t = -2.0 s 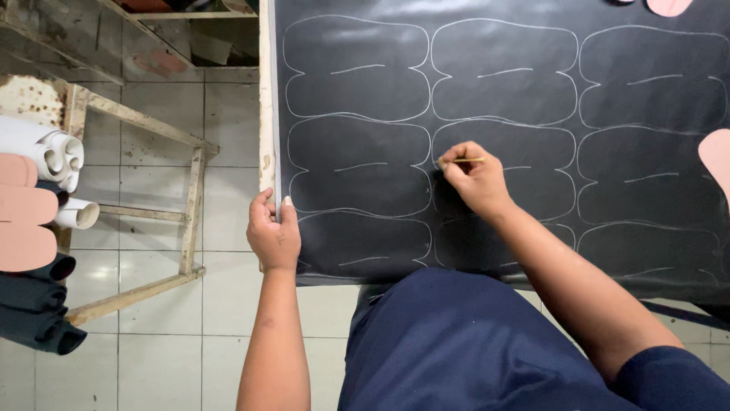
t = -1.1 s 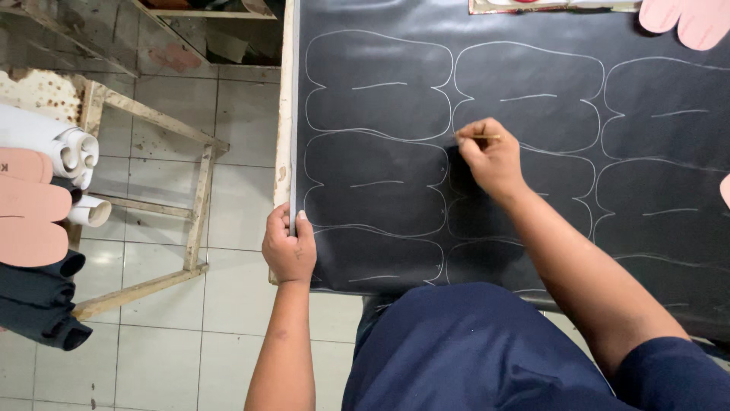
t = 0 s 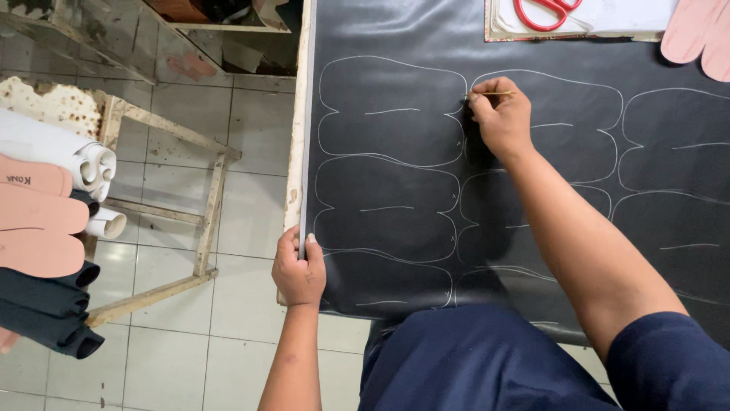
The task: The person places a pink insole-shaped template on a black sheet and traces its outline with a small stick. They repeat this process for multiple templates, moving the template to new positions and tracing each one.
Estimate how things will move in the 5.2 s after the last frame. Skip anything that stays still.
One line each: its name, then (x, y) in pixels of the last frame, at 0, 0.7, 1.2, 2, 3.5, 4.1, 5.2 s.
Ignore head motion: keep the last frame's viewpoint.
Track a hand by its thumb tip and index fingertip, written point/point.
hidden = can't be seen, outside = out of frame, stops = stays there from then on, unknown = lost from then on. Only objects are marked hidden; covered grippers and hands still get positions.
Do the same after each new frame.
thin golden marking stick: (490, 94) (610, 109) (650, 122) (641, 173) (640, 245) (619, 263) outside
left hand: (311, 237)/(298, 228) (307, 239)/(295, 228) (303, 239)/(289, 229) (301, 238)/(286, 229) (299, 232)/(285, 224) (299, 227)/(284, 218) (485, 239)/(450, 222)
right hand: (474, 94)/(476, 92) (587, 100)/(591, 99) (625, 116)/(633, 116) (621, 163)/(625, 165) (620, 234)/(624, 236) (606, 255)/(608, 256) outside

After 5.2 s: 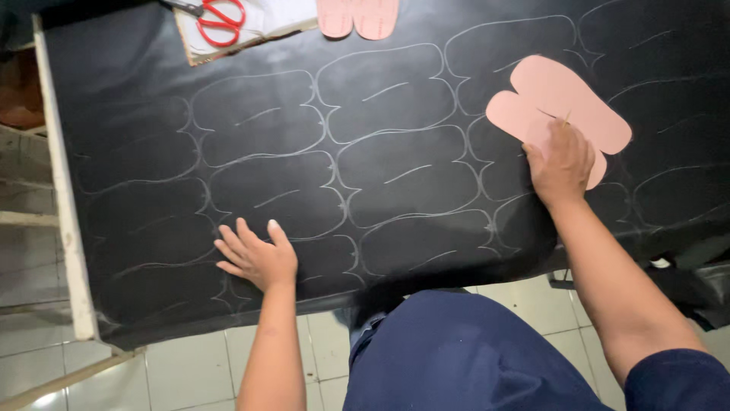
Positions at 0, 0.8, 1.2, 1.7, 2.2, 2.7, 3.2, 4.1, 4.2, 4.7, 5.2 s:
thin golden marking stick: (568, 116) (501, 182) (496, 184) (490, 138) (484, 142) (475, 97) (478, 98) (485, 59) (517, 63) (520, 116) (524, 169)
plain pink double-insole template: (559, 119) (563, 117) (563, 117) (563, 117) (563, 117) (563, 117) (563, 117) (563, 117) (563, 117) (533, 140) (474, 167)
left hand: (275, 225)/(237, 220) (269, 228)/(232, 223) (269, 229)/(233, 224) (271, 229)/(234, 224) (271, 231)/(233, 225) (273, 231)/(235, 225) (273, 231)/(235, 226) (275, 233)/(236, 227) (275, 232)/(236, 227) (269, 230)/(233, 226) (259, 232)/(226, 231)
right hand: (525, 148)/(553, 118) (491, 184)/(485, 180) (490, 188)/(485, 183) (480, 140)/(474, 138) (478, 143)/(473, 140) (468, 98)/(463, 96) (469, 101)/(465, 100) (474, 59)/(468, 60) (506, 71)/(498, 69) (560, 153)/(581, 132) (524, 181)/(523, 181)

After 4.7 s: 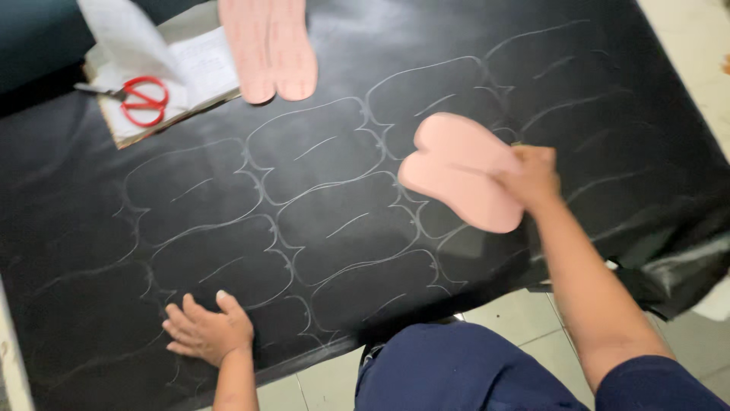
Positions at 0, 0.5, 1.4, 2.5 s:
thin golden marking stick: (449, 152) (460, 201) (609, 182) (591, 200)
plain pink double-insole template: (465, 171) (408, 211) (380, 223) (322, 228)
left hand: (224, 296)/(186, 298) (215, 298)/(180, 303) (373, 272)/(349, 250) (340, 276)/(304, 272)
right hand: (496, 177)/(512, 155) (462, 213)/(463, 211) (597, 185)/(590, 181) (572, 202)/(567, 198)

